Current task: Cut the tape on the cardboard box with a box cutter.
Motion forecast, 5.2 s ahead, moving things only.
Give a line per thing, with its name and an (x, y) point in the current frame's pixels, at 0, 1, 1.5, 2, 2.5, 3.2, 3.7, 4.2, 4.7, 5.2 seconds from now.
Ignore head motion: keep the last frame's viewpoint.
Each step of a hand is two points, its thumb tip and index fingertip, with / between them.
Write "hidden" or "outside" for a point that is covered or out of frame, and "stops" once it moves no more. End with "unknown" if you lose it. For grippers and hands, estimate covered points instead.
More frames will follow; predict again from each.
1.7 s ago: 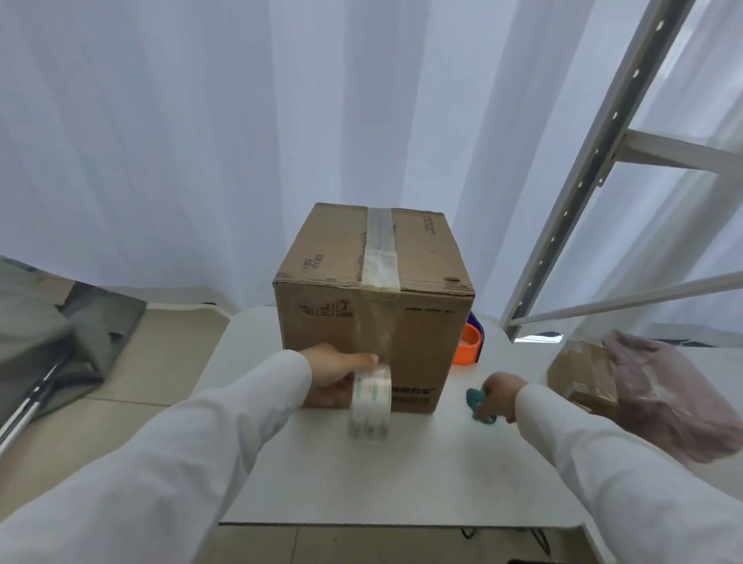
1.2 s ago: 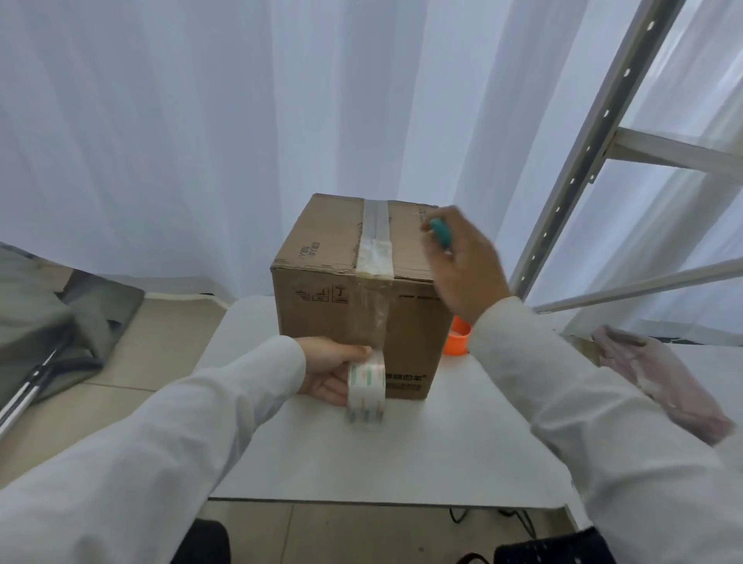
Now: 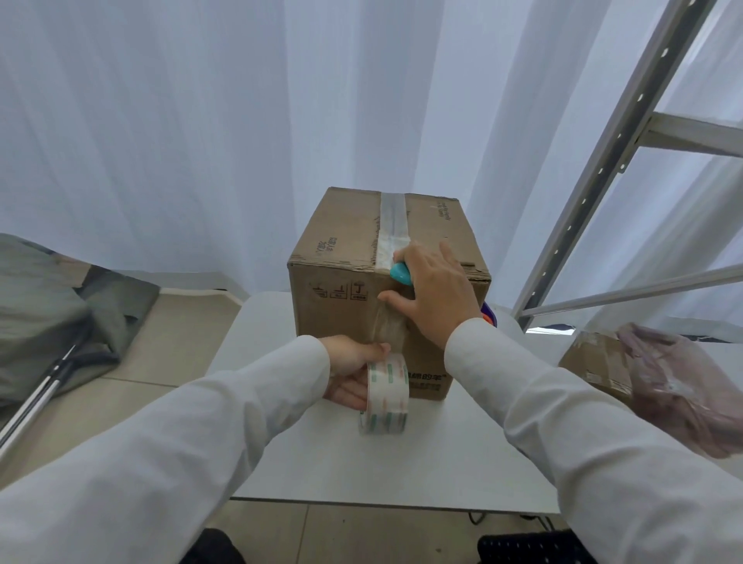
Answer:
clear packing tape roll: (385, 395) (378, 383) (379, 387) (382, 389) (383, 386) (382, 390) (380, 380) (376, 392) (375, 406) (375, 407)
small teal box cutter: (402, 273) (411, 279) (413, 277) (398, 343) (412, 350) (406, 358) (404, 356) (404, 360) stops
left hand: (392, 349)/(388, 378) (387, 296)/(391, 243) (390, 340)/(354, 332) (395, 354)/(385, 383) (391, 340)/(386, 372) (392, 342)/(384, 366) (401, 379)/(399, 382) (395, 368)/(402, 380) (395, 381)/(396, 389) (397, 381)/(401, 382)
right hand: (379, 289)/(397, 265) (396, 291)/(400, 269) (393, 292)/(402, 269) (385, 348)/(392, 336) (401, 353)/(402, 341) (396, 365)/(397, 346) (397, 369)/(398, 349) (391, 372)/(397, 353) (403, 381)/(398, 361) (387, 381)/(378, 359)

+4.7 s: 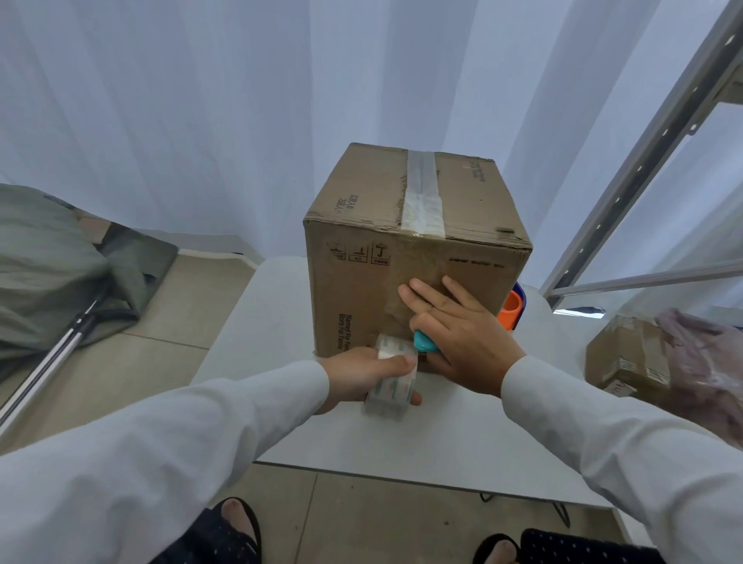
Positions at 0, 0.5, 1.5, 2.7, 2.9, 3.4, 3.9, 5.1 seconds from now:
small teal box cutter: (425, 342) (425, 337) (423, 316) (396, 316) (393, 315) (392, 314) (391, 313) hidden
left hand: (415, 354)/(415, 363) (417, 354)/(421, 356) (399, 334)/(389, 352) (386, 323)/(394, 354) (388, 321)/(394, 350) (381, 325)/(386, 362) (386, 322)/(383, 355) (383, 314)/(388, 346)
right hand: (422, 354)/(419, 334) (406, 354)/(398, 330) (415, 319)/(418, 319) (391, 329)/(393, 310) (393, 333)/(392, 310) (401, 314)/(388, 295) (419, 341)/(414, 326) (415, 340)/(412, 324)

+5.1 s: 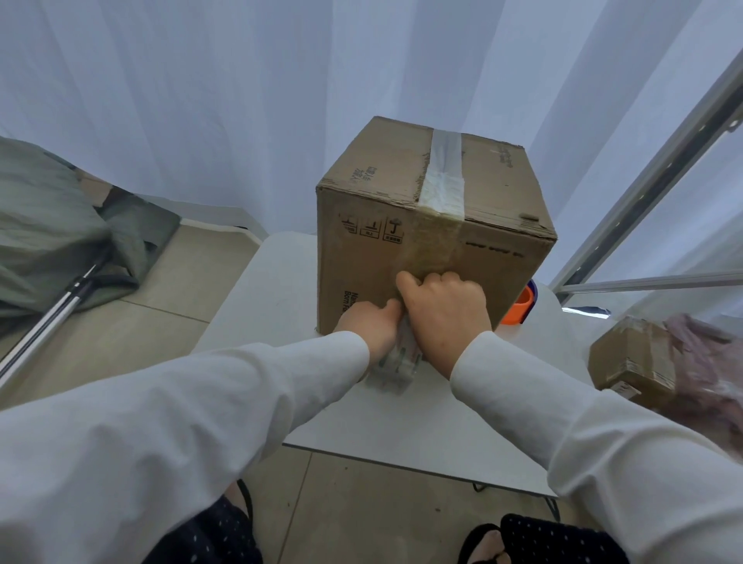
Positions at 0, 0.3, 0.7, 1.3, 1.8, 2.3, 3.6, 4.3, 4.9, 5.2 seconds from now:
clear packing tape roll: (397, 358) (395, 356) (399, 357) (403, 357) (407, 356) (395, 365) (396, 382) (393, 364) (382, 369) (382, 371)
small teal box cutter: hidden hidden hidden hidden hidden hidden (453, 260) (503, 189) (454, 332) (455, 342)
large taped cardboard box: (431, 236) (431, 236) (431, 236) (431, 236) (431, 236) (447, 235) (457, 231) (441, 239) stops
left hand: (396, 297)/(399, 330) (402, 295)/(402, 331) (403, 295)/(404, 330) (398, 301)/(402, 330) (400, 299)/(404, 336) (385, 309)/(385, 345) (419, 329)/(406, 363) (421, 314)/(402, 342) (419, 315)/(382, 349) (422, 319)/(391, 348)
right hand: (427, 326)/(425, 309) (417, 288)/(404, 269) (426, 292)/(411, 267) (430, 294)/(418, 274) (424, 291)/(416, 275) (456, 306)/(446, 283) (442, 263)/(435, 247) (487, 186)/(496, 169) (460, 342)/(453, 324) (458, 353)/(454, 332)

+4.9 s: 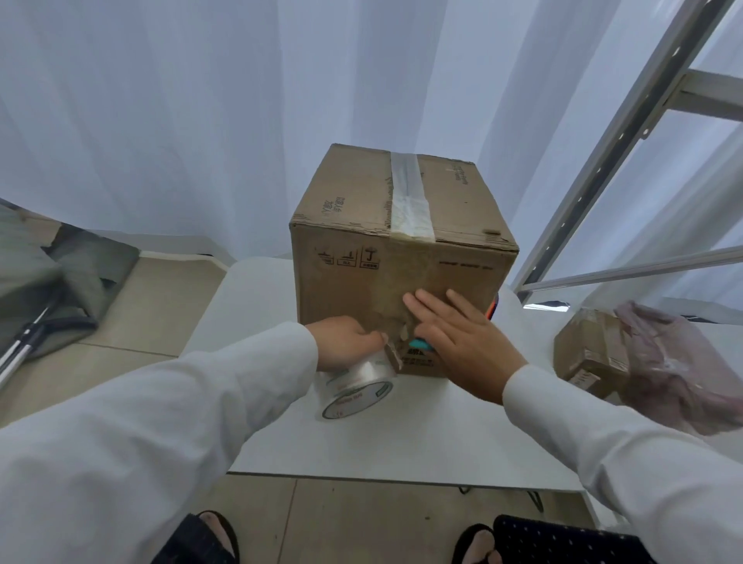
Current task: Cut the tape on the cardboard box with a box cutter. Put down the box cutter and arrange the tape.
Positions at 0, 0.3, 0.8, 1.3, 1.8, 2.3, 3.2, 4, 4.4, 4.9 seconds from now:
clear packing tape roll: (355, 387) (355, 389) (383, 382) (423, 389) (405, 382) (385, 377) (377, 357) (394, 353) (395, 353) (413, 350)
small teal box cutter: (419, 344) (421, 354) (503, 293) (520, 392) (502, 390) stops
large taped cardboard box: (399, 256) (399, 256) (399, 256) (399, 256) (399, 256) (390, 252) (362, 249) stops
left hand: (387, 331)/(353, 368) (390, 334)/(363, 365) (393, 337)/(382, 365) (434, 347)/(436, 374) (419, 341)/(419, 370) (395, 336)/(397, 363) (372, 322)/(379, 344) (391, 315)/(403, 340) (397, 316)/(400, 340) (400, 306)/(413, 334)
right hand: (428, 352)/(420, 335) (427, 362)/(422, 343) (480, 298)/(479, 283) (498, 377)/(508, 400) (495, 280)/(479, 297) (456, 225)/(458, 224) (357, 258)/(370, 199) (401, 310)/(395, 296) (412, 309)/(405, 307) (420, 303)/(414, 306)

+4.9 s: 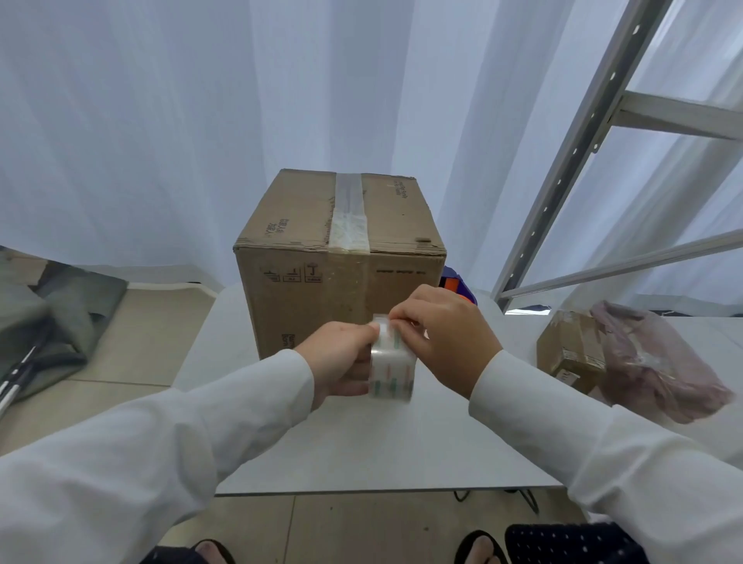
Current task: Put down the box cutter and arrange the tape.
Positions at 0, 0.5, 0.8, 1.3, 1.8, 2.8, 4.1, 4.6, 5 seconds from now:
clear packing tape roll: (392, 361) (397, 356) (390, 345) (391, 341) (405, 334) (412, 348) (414, 351) (428, 356) (476, 362)
left hand: (378, 320)/(392, 345) (374, 288)/(409, 334) (381, 309)/(396, 318) (392, 315)/(401, 324) (400, 314)/(417, 316) (413, 355)/(423, 359) (404, 359)/(413, 360) (414, 362)/(428, 362) (437, 374)/(436, 370)
right hand: (395, 316)/(391, 319) (394, 349)/(395, 325) (383, 317)/(382, 318) (397, 307)/(402, 329) (406, 313)/(399, 310) (405, 347)/(393, 327) (414, 359)/(392, 336) (433, 372)/(408, 340) (479, 378)/(464, 352)

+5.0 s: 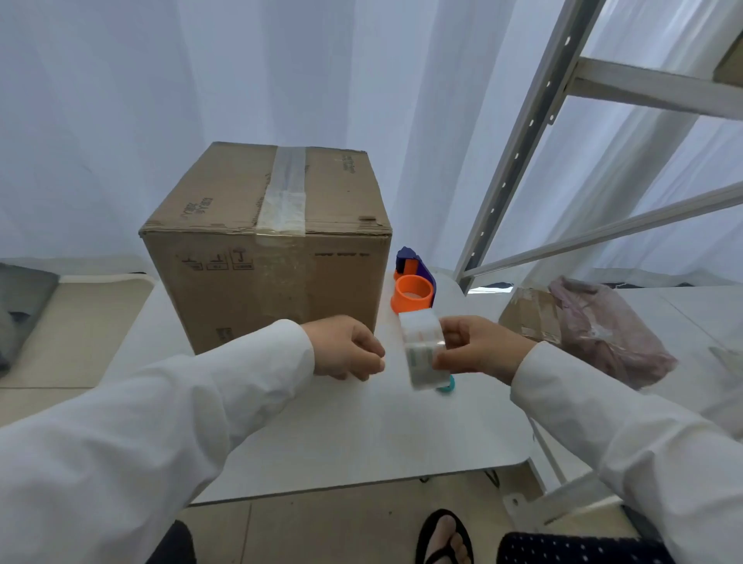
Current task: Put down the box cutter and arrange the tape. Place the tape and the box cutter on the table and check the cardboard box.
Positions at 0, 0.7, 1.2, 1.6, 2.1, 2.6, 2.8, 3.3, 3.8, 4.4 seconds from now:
clear packing tape roll: (424, 349) (392, 345) (397, 345) (397, 345) (397, 345) (419, 345) (419, 345) (419, 345) (419, 345) hidden
small teal box cutter: (446, 384) (440, 377) (438, 373) (456, 360) (457, 362) (459, 364) (456, 366) (456, 367) (456, 367) hidden
left hand: (385, 364)/(386, 358) (353, 357)/(356, 360) (359, 360)/(359, 366) (368, 360)/(367, 366) (367, 361)/(365, 369) (362, 363)/(360, 370) (361, 363)/(358, 372) (357, 362)/(353, 369) (226, 223)/(233, 212) (233, 276)/(205, 210)
right hand: (431, 365)/(416, 338) (404, 363)/(384, 346) (432, 379)/(445, 351) (448, 364)/(460, 360) (405, 356)/(407, 345) (450, 320)/(450, 318) (457, 358)/(452, 356) (460, 312)/(457, 314) (317, 230)/(325, 188) (288, 311)/(285, 221)

